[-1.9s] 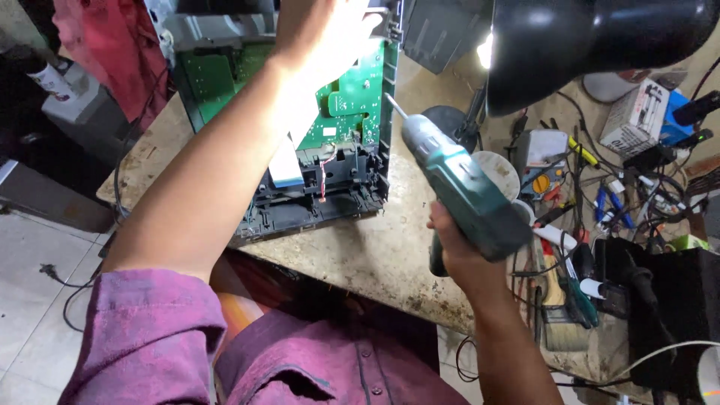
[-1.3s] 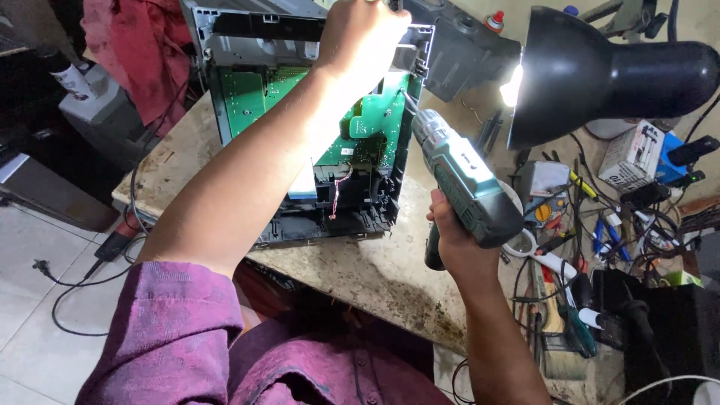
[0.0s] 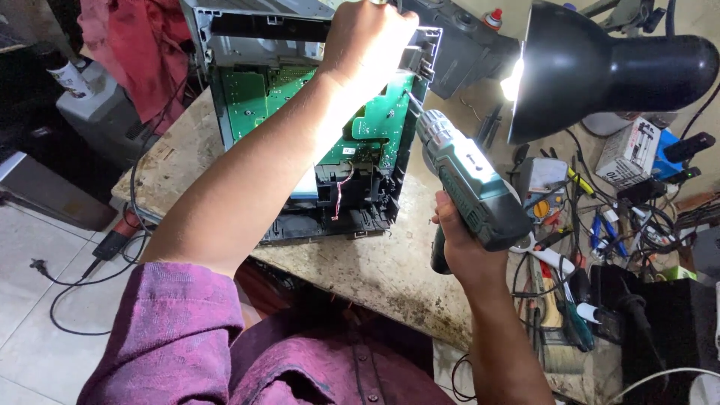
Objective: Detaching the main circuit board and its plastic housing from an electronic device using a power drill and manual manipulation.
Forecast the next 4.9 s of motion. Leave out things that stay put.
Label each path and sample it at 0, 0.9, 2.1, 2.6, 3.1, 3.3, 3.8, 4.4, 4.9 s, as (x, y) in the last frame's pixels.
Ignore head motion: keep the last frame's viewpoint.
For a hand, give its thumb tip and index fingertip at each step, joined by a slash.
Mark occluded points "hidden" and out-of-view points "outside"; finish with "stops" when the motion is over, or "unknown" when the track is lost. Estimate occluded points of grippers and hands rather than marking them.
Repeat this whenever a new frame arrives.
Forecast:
teal cordless drill: (468, 183) (474, 195) (485, 290) (503, 318) (453, 304) (435, 270) (432, 267) (449, 281) (498, 326)
left hand: (392, 33)/(397, 28) (410, 32)/(400, 41) (433, 147)/(435, 142) (407, 239)/(413, 245) (373, 251)/(375, 245) (351, 241)/(355, 236) (349, 238)/(353, 236) (367, 236)/(368, 226) (403, 246)/(409, 240)
right hand: (440, 201)/(446, 190) (447, 205)/(452, 193) (460, 305)/(449, 314) (479, 330)/(469, 349) (438, 327)/(449, 315) (406, 295)/(418, 294) (402, 289)/(415, 299) (429, 306)/(431, 304) (478, 341)/(476, 337)

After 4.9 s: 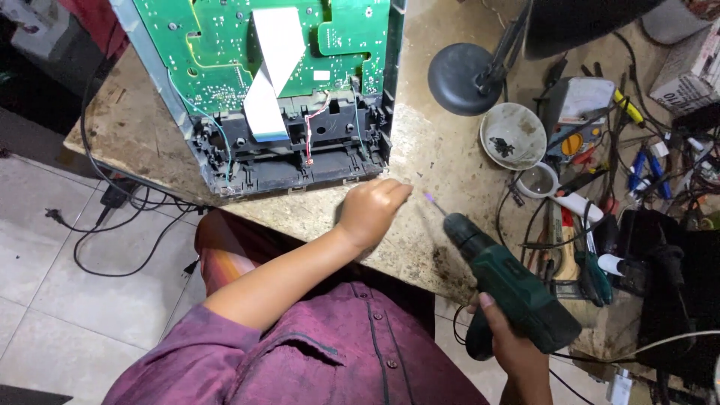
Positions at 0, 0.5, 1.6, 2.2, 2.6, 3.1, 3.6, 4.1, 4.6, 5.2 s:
teal cordless drill: (506, 287) (461, 256) (442, 261) stops
small green circuit board: (353, 28) (353, 28) (369, 22) (370, 18) (367, 26) (375, 34) (381, 39) (379, 44) (379, 43) (372, 43)
left hand: (405, 195)/(412, 188) (361, 103)/(339, 69) (336, 46)/outside (342, 55)/outside (340, 57)/outside (344, 60)/outside (344, 40)/(363, 4) (343, 57)/(361, 4) (344, 62)/(357, 10) (343, 80)/outside
right hand: (484, 297)/(483, 292) (467, 286)/(486, 243) (461, 224)/(473, 188) (382, 117)/(387, 83) (375, 139)/(366, 84) (379, 143)/(373, 83) (380, 149)/(374, 91) stops

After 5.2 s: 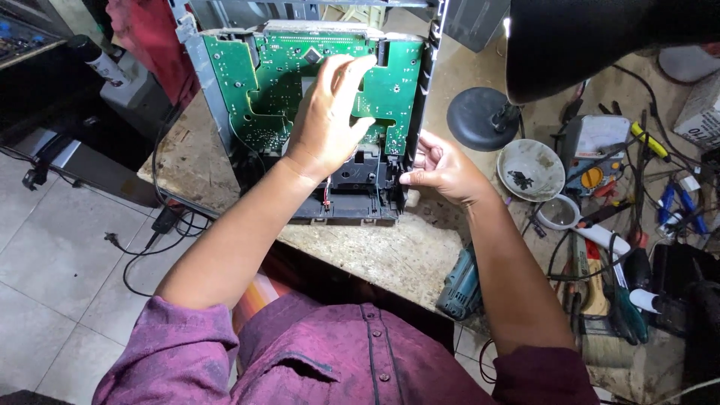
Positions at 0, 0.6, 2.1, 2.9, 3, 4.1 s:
black plastic housing with green main circuit board: (315, 121) (329, 118) (277, 77) (267, 71) (266, 73) (300, 98)
small green circuit board: (394, 90) (389, 87) (388, 55) (374, 60) (370, 60) (400, 124)
left hand: (369, 120)/(367, 57) (304, 42)/outside (271, 68)/(267, 29) (256, 60)/(257, 24) (262, 61)/(259, 25) (272, 48)/(267, 19)
right hand: (402, 181)/(400, 127) (406, 162)/(426, 148) (371, 99)/(368, 75) (342, 102)/(348, 76) (339, 98)/(342, 76) (377, 150)/(399, 115)

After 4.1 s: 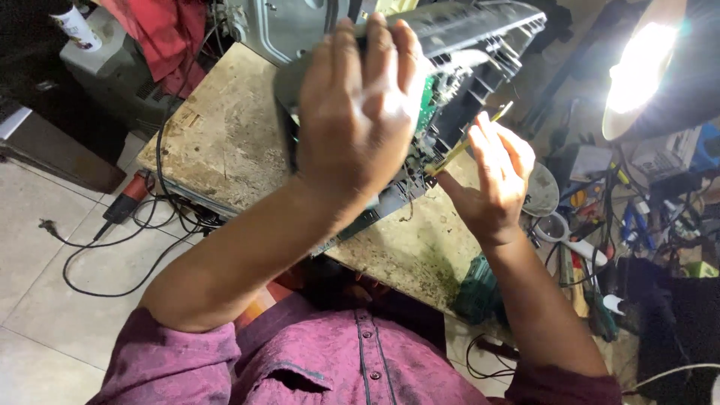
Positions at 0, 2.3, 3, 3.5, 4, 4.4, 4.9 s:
black plastic housing with green main circuit board: (411, 107) hidden (351, 119) (378, 130) (419, 137) (427, 152) (398, 164)
right hand: (433, 160)/(474, 132) (435, 139)/(432, 120) (444, 130)/(455, 129) (458, 122)/(470, 112) (471, 178)/(484, 130) (510, 216)/(476, 133) (461, 239)/(472, 189)

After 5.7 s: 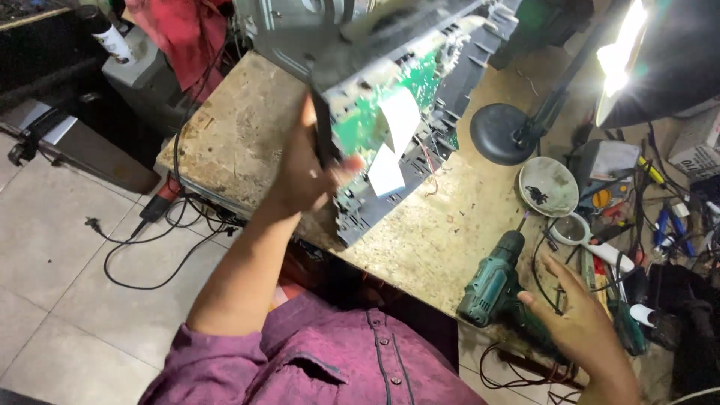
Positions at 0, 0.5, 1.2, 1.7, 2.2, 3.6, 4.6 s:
black plastic housing with green main circuit board: (399, 124) (381, 143) (265, 141) (312, 131) (380, 139) (385, 129) (398, 96)
gray metal chassis: (292, 25) (292, 25) outside (421, 10) (406, 5) (283, 56) (283, 56)
left hand: (363, 163)/(345, 83) (282, 80)/(291, 78) (114, 95)/(137, 78) (189, 71)/(209, 62) (273, 64)/(291, 62) (292, 48)/(306, 43) (297, 11)/outside
right hand: (523, 290)/(540, 252) (538, 280)/(551, 248) (376, 71)/(381, 66) (449, 89)/(461, 99) (462, 107)/(462, 102) (498, 213)/(511, 204) (501, 328)/(520, 281)

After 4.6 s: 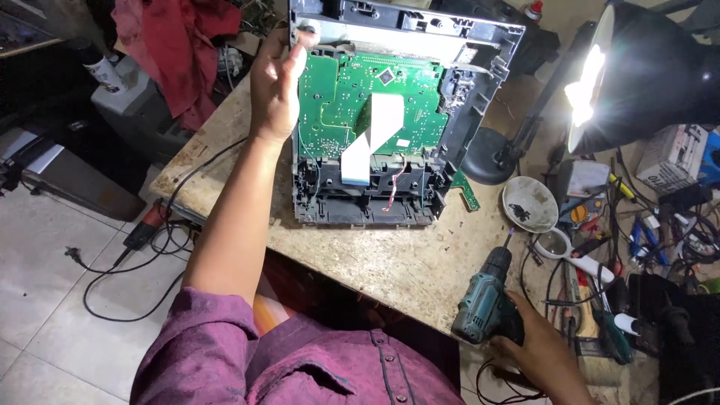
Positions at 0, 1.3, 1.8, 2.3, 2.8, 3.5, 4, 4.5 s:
teal cordless drill: (486, 304) (392, 264) (387, 253) (377, 252) (397, 259) (385, 254) (367, 247) (369, 245)
black plastic housing with green main circuit board: (388, 121) (381, 134) (378, 135) (381, 133) (380, 132) (378, 134) (371, 130) (372, 132)
left hand: (298, 50)/(308, 38) (329, 164)/(299, 124) (324, 161)/(299, 131) (334, 165)/(293, 129) (363, 215)/(356, 175) (379, 222)/(385, 186) (302, 168)/(266, 136) (294, 152)/(299, 138)
right hand: (492, 335)/(506, 290) (363, 286)/(377, 281) (347, 277)/(370, 275) (350, 271)/(370, 269) (356, 280)/(382, 283) (357, 269)/(377, 268) (350, 262)/(369, 266) (349, 264)/(367, 267)

